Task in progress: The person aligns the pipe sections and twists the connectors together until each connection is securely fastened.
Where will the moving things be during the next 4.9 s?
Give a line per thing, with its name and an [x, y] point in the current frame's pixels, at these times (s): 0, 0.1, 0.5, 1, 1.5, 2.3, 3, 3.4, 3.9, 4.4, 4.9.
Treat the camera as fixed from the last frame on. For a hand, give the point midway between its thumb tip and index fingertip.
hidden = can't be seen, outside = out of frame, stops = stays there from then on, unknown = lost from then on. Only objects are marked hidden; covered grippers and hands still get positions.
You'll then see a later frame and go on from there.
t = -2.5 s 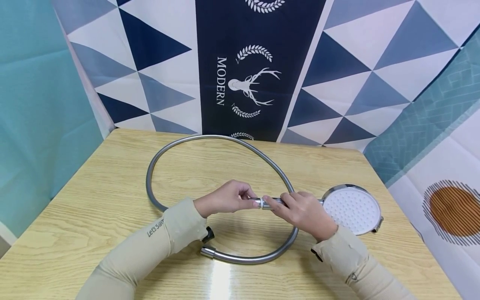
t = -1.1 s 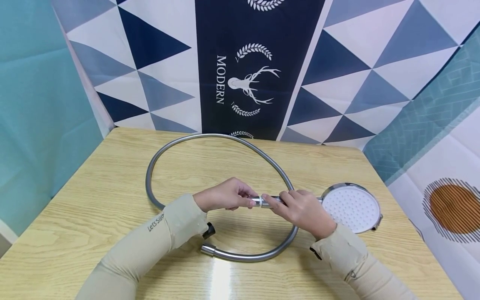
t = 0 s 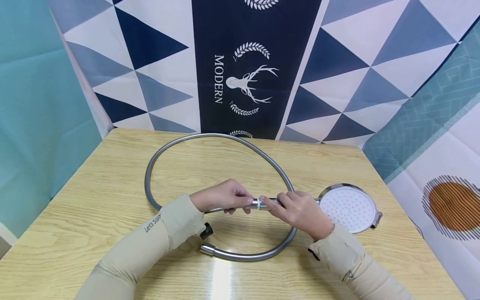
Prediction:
left hand: [262, 205] [261, 206] [262, 207] [262, 211] [260, 215] [257, 217] [259, 215] [261, 211] stops

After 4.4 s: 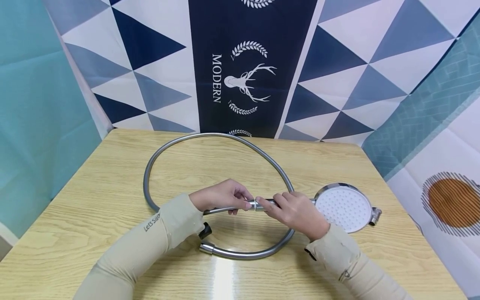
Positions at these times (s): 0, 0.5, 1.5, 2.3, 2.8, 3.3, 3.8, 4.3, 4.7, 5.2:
chrome shower head with white face: [337, 208] [335, 208] [334, 207] [332, 206] [333, 205] [335, 205] [316, 194] [287, 171] [276, 173] [272, 174]
left hand: [260, 207] [258, 207] [255, 211] [255, 211] [257, 210] [258, 210] [245, 206] [232, 195] [227, 195] [225, 194]
right hand: [271, 202] [269, 202] [268, 203] [267, 204] [267, 204] [270, 203] [255, 198] [240, 186] [234, 186] [234, 186]

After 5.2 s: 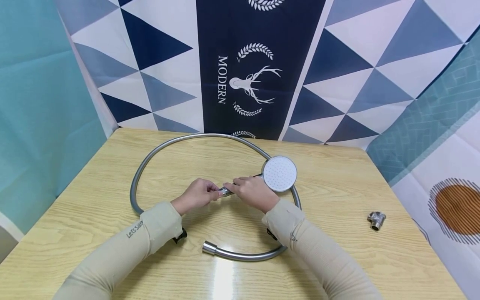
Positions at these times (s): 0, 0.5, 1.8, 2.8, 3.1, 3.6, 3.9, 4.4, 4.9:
left hand: [229, 195] [227, 196] [223, 205] [237, 233] [224, 252] [217, 246] [218, 240] [227, 211] [228, 175]
right hand: [237, 187] [236, 189] [238, 196] [316, 197] [345, 201] [388, 212] [392, 220] [384, 223] [376, 220]

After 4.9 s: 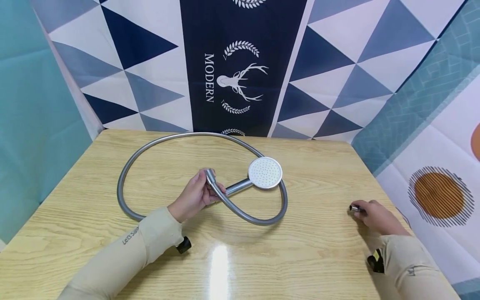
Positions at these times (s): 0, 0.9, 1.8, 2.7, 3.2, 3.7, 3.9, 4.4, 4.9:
small metal angle valve: [357, 209] [294, 182] [273, 192] [279, 202] [289, 200] [290, 202] [289, 203] [287, 202] [287, 199]
left hand: [218, 172] [252, 191] [261, 205] [268, 210] [279, 209] [280, 212] [281, 210] [278, 212] [274, 203]
right hand: [361, 210] [297, 183] [276, 194] [281, 207] [289, 206] [288, 208] [288, 209] [287, 207] [285, 204]

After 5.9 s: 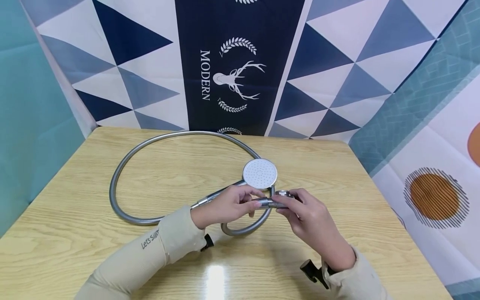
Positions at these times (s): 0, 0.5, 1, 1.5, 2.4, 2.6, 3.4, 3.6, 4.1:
small metal angle valve: [282, 199] [283, 201] [284, 200] [286, 197] [280, 193] [281, 194] [279, 192] [279, 190] [280, 187]
right hand: [282, 204] [282, 206] [285, 203] [286, 202] [280, 198] [280, 199] [279, 196] [281, 194] [282, 192]

